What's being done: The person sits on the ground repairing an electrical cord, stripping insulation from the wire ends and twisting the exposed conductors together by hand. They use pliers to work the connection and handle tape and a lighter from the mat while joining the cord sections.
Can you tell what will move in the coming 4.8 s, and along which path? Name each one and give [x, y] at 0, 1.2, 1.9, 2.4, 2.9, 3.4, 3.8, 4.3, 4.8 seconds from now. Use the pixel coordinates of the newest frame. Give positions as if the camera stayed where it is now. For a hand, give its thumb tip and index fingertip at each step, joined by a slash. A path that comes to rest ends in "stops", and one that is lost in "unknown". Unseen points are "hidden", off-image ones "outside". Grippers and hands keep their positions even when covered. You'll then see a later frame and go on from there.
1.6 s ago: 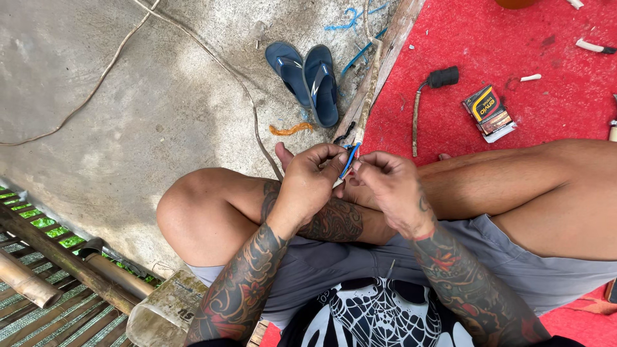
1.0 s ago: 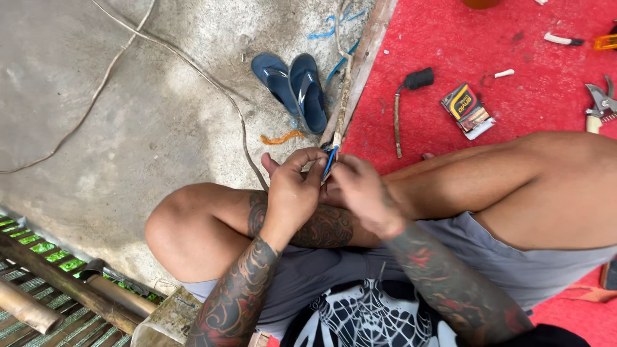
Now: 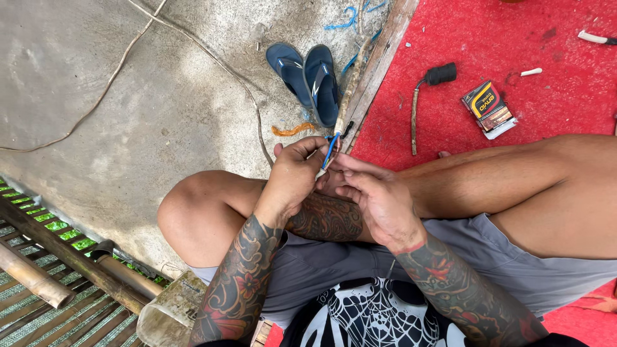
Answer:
long white electrical cord with blue wire splice: [331, 149] [341, 153] [340, 152] [338, 154] [338, 154] [342, 154] [346, 156] [346, 155] [336, 149]
left hand: [329, 146]/[336, 151] [334, 152]/[333, 149] [337, 148]/[341, 150] [335, 149]/[340, 150] [335, 149]/[339, 152] [338, 152]/[340, 150] [339, 153]/[339, 148] [338, 151]/[340, 144] [328, 147]/[328, 140]
right hand: [351, 174]/[337, 157] [348, 175]/[346, 162] [353, 156]/[345, 155] [352, 155]/[343, 157] [347, 160]/[339, 155] [352, 159]/[347, 156] [353, 160]/[348, 158] [349, 157]/[339, 148] [347, 159]/[337, 154]

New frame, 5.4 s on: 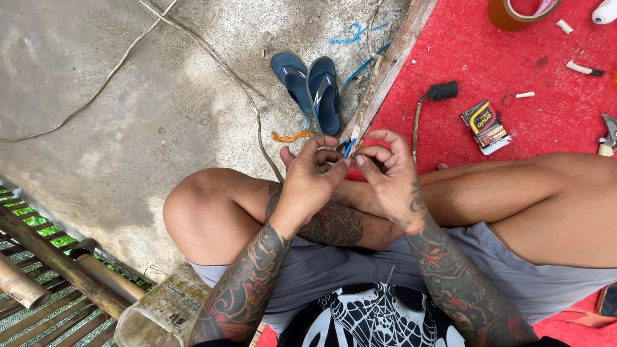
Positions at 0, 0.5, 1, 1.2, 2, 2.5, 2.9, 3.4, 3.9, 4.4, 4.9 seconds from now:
long white electrical cord with blue wire splice: [348, 149] [348, 146] [342, 144] [347, 146] [329, 139] [341, 111] [341, 80] [351, 71] [300, 75] [302, 65] [307, 74]
black socket with short cord: [425, 97] [425, 97] [425, 97] [425, 97] [425, 97] [440, 93] [389, 126] [365, 125] [342, 132] [347, 129] [349, 142]
left hand: [347, 163]/[337, 143] [343, 156]/[331, 140] [339, 155]/[335, 143] [342, 161]/[339, 147] [334, 149]/[334, 154] [331, 127]/[335, 105] [374, 92]/[368, 57] [352, 89]/[362, 84] [265, 72]/[279, 74] [258, 74]/[277, 80] [270, 73]/[290, 78]
right hand: [360, 158]/[372, 134] [358, 158]/[378, 148] [350, 152]/[368, 149] [353, 154]/[361, 137] [458, 143]/[454, 143] [408, 137]/[409, 137] [409, 92]/[405, 84] [367, 160]/[361, 130] [351, 163]/[346, 133] [356, 150]/[340, 139] [372, 161]/[343, 161]

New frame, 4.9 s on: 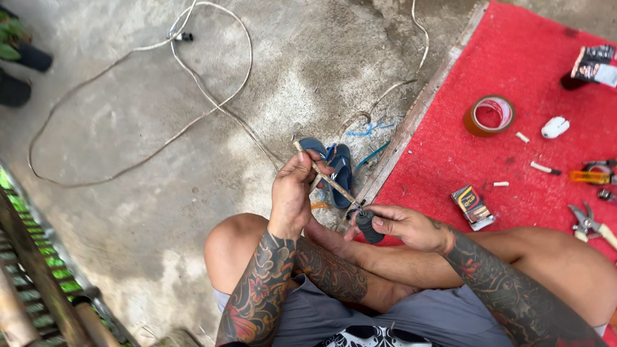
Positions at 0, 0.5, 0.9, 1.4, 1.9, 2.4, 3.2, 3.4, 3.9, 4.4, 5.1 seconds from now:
long white electrical cord with blue wire splice: [329, 157] [256, 194] [300, 213] [374, 176] [362, 163] [353, 165] [300, 214] [301, 215] [382, 168] [369, 180] [369, 180]
black socket with short cord: [356, 204] [359, 202] [362, 206] [376, 192] [380, 215] [368, 213] [366, 203] [368, 206] [368, 208] [360, 211] [359, 229]
left hand: [303, 154]/[317, 158] [336, 152]/[352, 155] [364, 172]/[375, 173] [382, 196]/[389, 198] [340, 167]/[355, 169] [328, 162]/[340, 167] [349, 170]/[359, 173] [356, 176]/[365, 176] [378, 194]/[384, 194] [368, 206]/[368, 204] [340, 204]/[348, 207]
right hand: [373, 223]/[350, 223] [373, 218]/[356, 214] [385, 192]/[379, 173] [400, 190]/[394, 178] [375, 226]/[380, 187] [372, 233]/[363, 217] [375, 219]/[376, 210] [377, 220]/[374, 210] [391, 223]/[390, 195] [616, 214]/outside [569, 234]/outside

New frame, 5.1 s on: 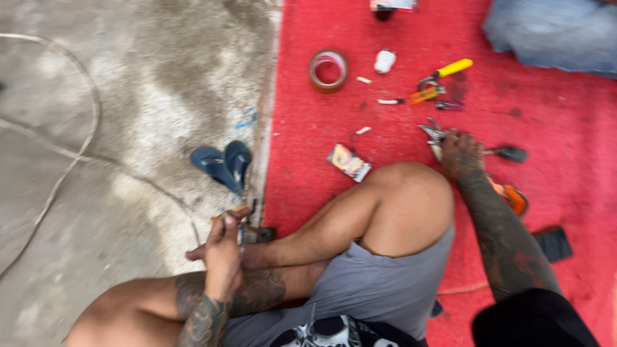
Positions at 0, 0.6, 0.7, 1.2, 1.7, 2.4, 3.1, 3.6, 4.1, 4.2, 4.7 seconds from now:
black socket with short cord: [253, 232] [216, 209] [224, 228] [226, 206] [237, 211] [244, 221] [237, 219] [231, 217] [234, 212] [235, 210] [230, 218]
cream-handled cutting pliers: [438, 141] [391, 142] [325, 182] [259, 215] [271, 222] [276, 227] [276, 226] [274, 221] [274, 218] [276, 216] [277, 225]
left hand: [228, 216]/[238, 214] [214, 215]/[227, 204] [218, 217]/[233, 205] [223, 218]/[236, 218] [232, 228]/[238, 221] [236, 239]/[243, 234] [229, 235]/[227, 224] [229, 229]/[228, 220] [230, 225]/[239, 217] [233, 223]/[239, 212] [226, 227]/[242, 234]
right hand: [427, 149]/[453, 109] [378, 165]/[386, 120] [336, 209]/[327, 162] [267, 238]/[247, 195] [278, 241]/[254, 199] [282, 245]/[255, 203] [279, 241]/[258, 202] [277, 239]/[255, 200] [278, 237]/[258, 205] [279, 235]/[258, 201] [280, 241]/[261, 216]

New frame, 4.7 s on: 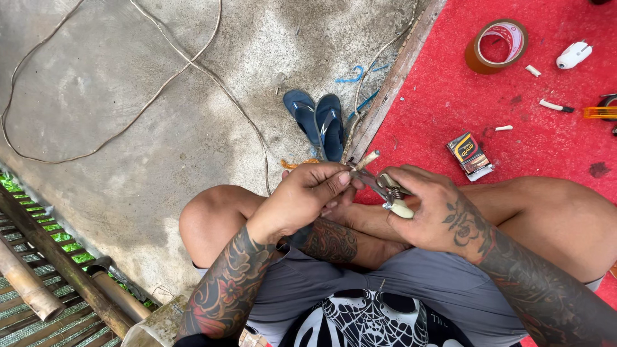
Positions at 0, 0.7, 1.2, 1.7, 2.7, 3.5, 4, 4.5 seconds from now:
black socket with short cord: [355, 169] [358, 180] [357, 180] [360, 183] [357, 197] [364, 168] [355, 190] [363, 171]
cream-handled cutting pliers: [390, 194] [394, 200] [390, 197] [388, 198] [390, 209] [394, 191] [391, 205] [393, 190]
left hand: [349, 176]/[360, 189] [354, 192]/[359, 183] [355, 191]/[360, 200] [356, 195]/[359, 193] [346, 198]/[349, 218] [355, 180]/[357, 171] [347, 187]/[346, 209] [354, 181]/[357, 171]
right hand: [394, 212]/[383, 179] [394, 219]/[385, 170] [394, 217]/[385, 161] [392, 218]/[387, 163] [383, 225]/[385, 178] [393, 208]/[392, 161] [391, 219]/[387, 169] [394, 207]/[391, 162]

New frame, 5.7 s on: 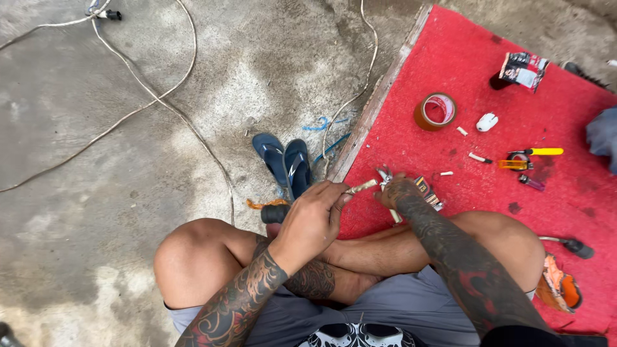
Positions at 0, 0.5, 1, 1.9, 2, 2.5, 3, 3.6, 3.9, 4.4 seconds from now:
black socket with short cord: [289, 211] [271, 196] [275, 203] [257, 269] [252, 276] [226, 303] [249, 259] [326, 209] [359, 199] [371, 200]
left hand: [345, 197]/[347, 189] [346, 229]/[353, 211] [342, 235]/[349, 214] [349, 298]/[337, 288] [348, 306]/[337, 295] [322, 324]/[316, 312] [235, 283]/[255, 263] [326, 220]/[327, 205] [355, 210]/[354, 199] [371, 203]/[370, 199]
right hand: [366, 192]/[396, 177] [389, 210]/[376, 240] [382, 224]/[369, 219] [385, 289]/[379, 279] [383, 298]/[374, 284] [366, 314]/[359, 292] [403, 172]/[385, 155] [374, 198]/[362, 182] [380, 203]/[370, 189] [385, 207]/[376, 195]

